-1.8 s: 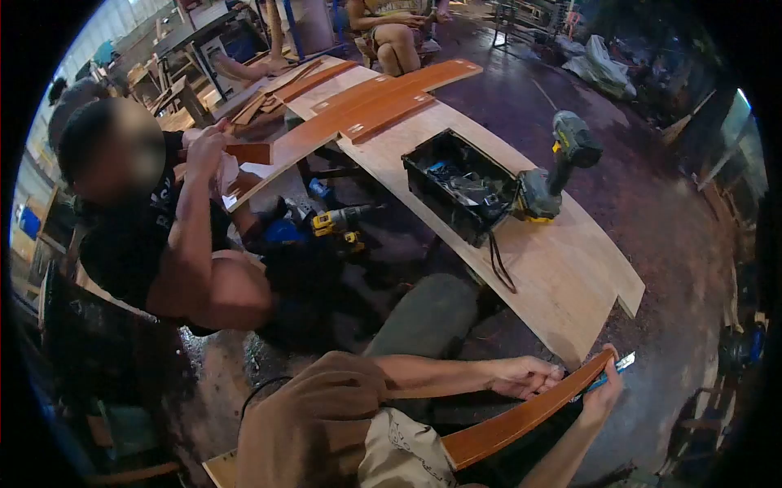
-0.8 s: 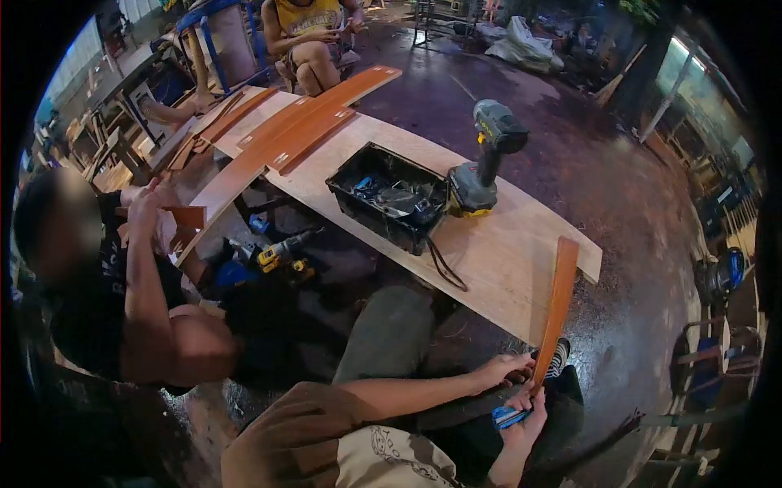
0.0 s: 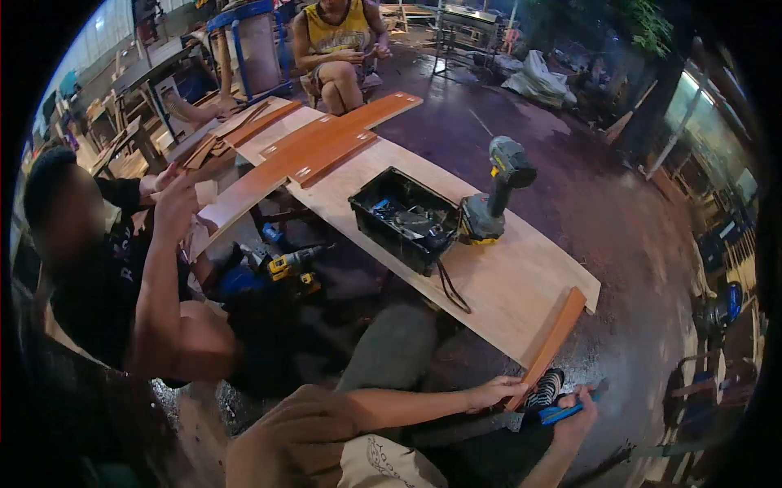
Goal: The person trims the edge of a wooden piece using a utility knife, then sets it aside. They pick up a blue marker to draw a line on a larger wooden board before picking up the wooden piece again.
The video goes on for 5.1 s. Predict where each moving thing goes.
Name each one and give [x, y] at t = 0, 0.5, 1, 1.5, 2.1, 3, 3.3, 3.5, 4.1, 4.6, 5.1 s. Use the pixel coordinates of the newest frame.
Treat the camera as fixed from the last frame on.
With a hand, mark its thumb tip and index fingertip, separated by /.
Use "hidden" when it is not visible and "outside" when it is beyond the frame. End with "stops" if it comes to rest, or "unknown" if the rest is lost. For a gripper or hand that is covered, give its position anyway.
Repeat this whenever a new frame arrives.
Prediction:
blue utility knife: [567, 409] [553, 396] [548, 421] [526, 415] [528, 415] [530, 413] [529, 412] [530, 411] [531, 405] stops
right hand: [586, 386]/[587, 382] [576, 370]/[568, 370] [561, 405]/[562, 395] [526, 414]/[534, 407] [526, 412]/[535, 406] [528, 410]/[536, 405] [528, 410]/[537, 404] [527, 409]/[538, 402] [528, 405]/[538, 397] stops

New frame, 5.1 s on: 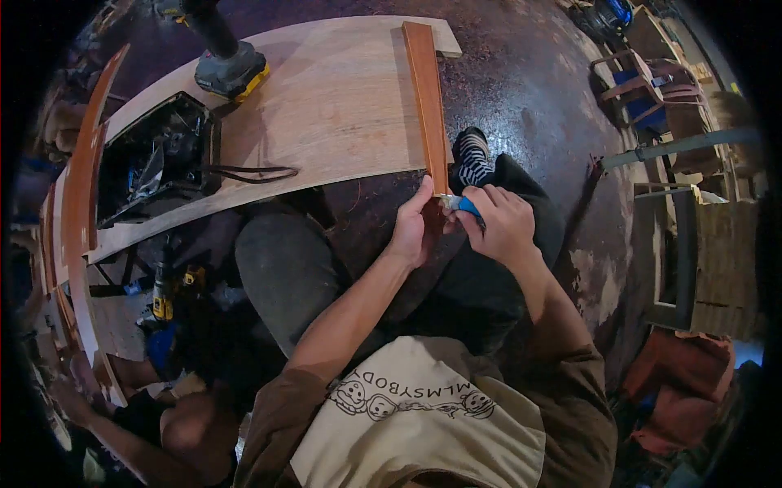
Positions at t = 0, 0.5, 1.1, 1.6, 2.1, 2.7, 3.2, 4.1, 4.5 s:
tapered reddish-brown wooden piece: [429, 106] [428, 106] [483, 135] [505, 123] [421, 102] stops
blue utility knife: [466, 206] [467, 201] [575, 119] [546, 184] [469, 200] [457, 204] stops
left hand: [421, 171]/[450, 193] [421, 170]/[443, 188] [435, 191]/[455, 213] [455, 195]/[476, 219] [405, 163]/[432, 187] [408, 168]/[439, 185] [411, 169]/[442, 184] stops
right hand: [463, 209]/[469, 191] [459, 205]/[466, 184] [567, 112]/[574, 106] [546, 181]/[540, 170] [465, 201]/[467, 187] [454, 204]/[458, 195] stops

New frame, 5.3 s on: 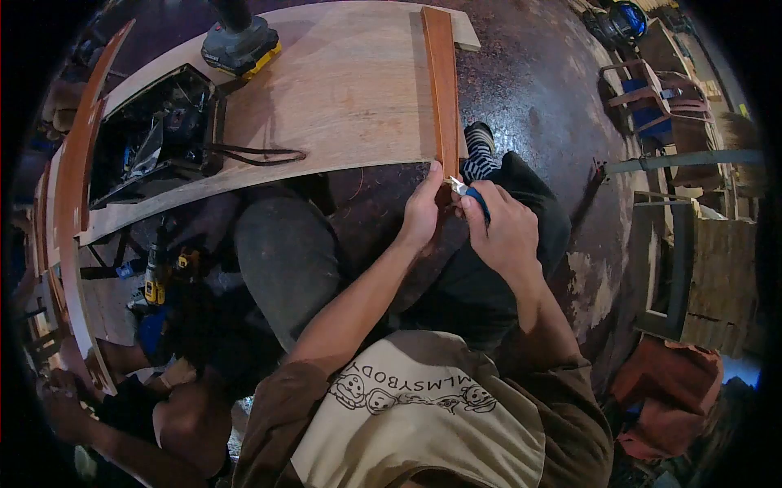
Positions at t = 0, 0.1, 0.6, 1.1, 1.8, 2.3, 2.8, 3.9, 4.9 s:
tapered reddish-brown wooden piece: [442, 94] [443, 94] [444, 94] [445, 93] [445, 93] [446, 91] [488, 130] [451, 99] [452, 98]
blue utility knife: [474, 198] [474, 197] [474, 196] [470, 191] [468, 187] [471, 183] [531, 122] [481, 194] [475, 183]
left hand: [431, 160]/[460, 177] [431, 160]/[459, 176] [431, 158]/[455, 180] [427, 155]/[452, 176] [426, 152]/[442, 181] [427, 152]/[442, 182] [443, 176]/[460, 197] [426, 156]/[459, 180] [432, 158]/[456, 187]
right hand: [467, 196]/[475, 189] [468, 196]/[475, 189] [467, 197]/[474, 186] [465, 191]/[471, 182] [463, 187]/[469, 176] [464, 183]/[470, 170] [525, 120]/[528, 115] [478, 195]/[481, 184] [472, 185]/[475, 175]

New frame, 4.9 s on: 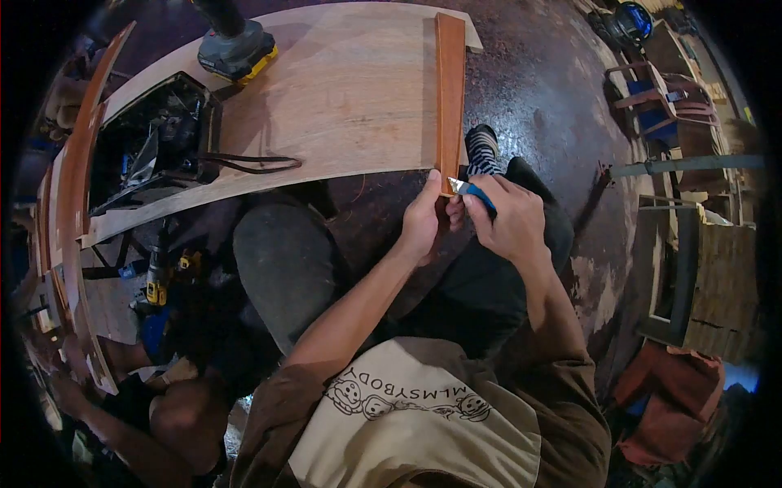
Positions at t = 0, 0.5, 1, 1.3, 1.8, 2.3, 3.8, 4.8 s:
blue utility knife: [474, 193] [475, 185] [475, 177] [476, 169] [477, 154] [512, 118] [482, 158] [479, 139]
left hand: [430, 166]/[454, 196] [431, 164]/[452, 195] [432, 163]/[455, 196] [433, 163]/[455, 196] [432, 164]/[454, 196] [429, 171]/[451, 206] [460, 167]/[473, 174] [462, 166]/[471, 173]
right hand: [470, 195]/[474, 184] [469, 185]/[475, 175] [471, 178]/[475, 166] [473, 168]/[476, 158] [474, 153]/[477, 144] [516, 108]/[512, 110] [480, 160]/[483, 149] [478, 142]/[481, 130]

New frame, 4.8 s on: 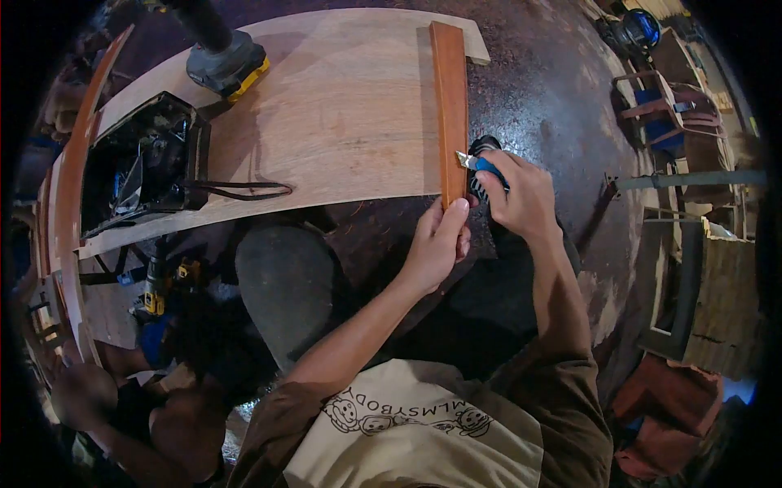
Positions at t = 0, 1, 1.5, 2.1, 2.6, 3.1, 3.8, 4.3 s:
tapered reddish-brown wooden piece: [452, 116] [450, 114] [449, 113] [449, 112] [448, 113] [465, 170] [467, 166] [459, 172]
blue utility knife: [484, 166] [482, 144] [483, 120] [483, 98] [494, 56] [512, 112] [502, 129] [499, 129]
left hand: [463, 196]/[474, 203] [463, 196]/[472, 203] [463, 195]/[472, 202] [462, 196]/[472, 203] [451, 201]/[464, 208] [472, 259]/[468, 268] [455, 177]/[483, 214] [443, 180]/[479, 209]
right hand: [482, 170]/[486, 156] [481, 147]/[483, 135] [480, 123]/[482, 112] [480, 99]/[483, 92] [486, 56]/[489, 54] [487, 94]/[487, 106] [471, 101]/[477, 109] [475, 115]/[476, 127]

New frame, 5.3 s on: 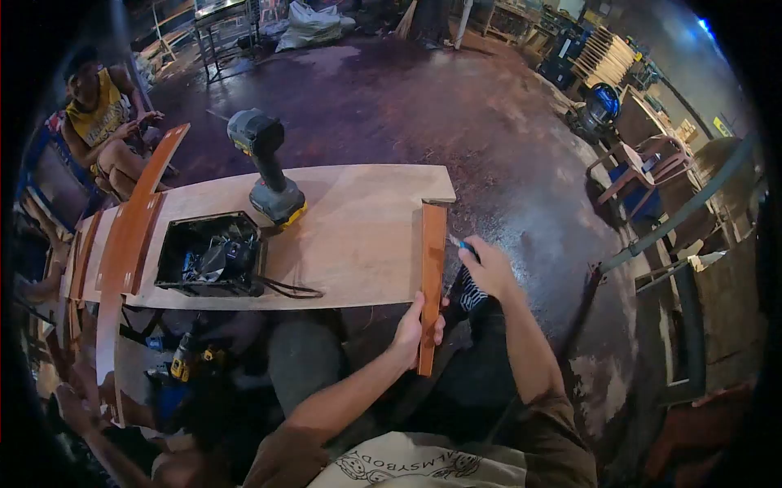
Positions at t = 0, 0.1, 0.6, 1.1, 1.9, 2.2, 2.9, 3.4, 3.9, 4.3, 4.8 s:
blue utility knife: [466, 248] [466, 254] [455, 278] [446, 288] [447, 272] [446, 267] [459, 277] [453, 276] [454, 278] [451, 277] [456, 284]
left hand: [419, 288]/[446, 300] [417, 288]/[445, 300] [414, 290]/[442, 301] [412, 293]/[435, 314] [411, 294]/[433, 316] [410, 293]/[434, 317] [410, 294]/[437, 306] stops
right hand: [463, 250]/[466, 240] [464, 257]/[466, 246] [455, 282]/[457, 271] [444, 289]/[447, 279] [445, 274]/[448, 267] [445, 269]/[447, 261] [442, 273]/[448, 264] [443, 275]/[446, 268] [444, 271]/[450, 264] [444, 275]/[445, 269] [444, 278]/[447, 269]

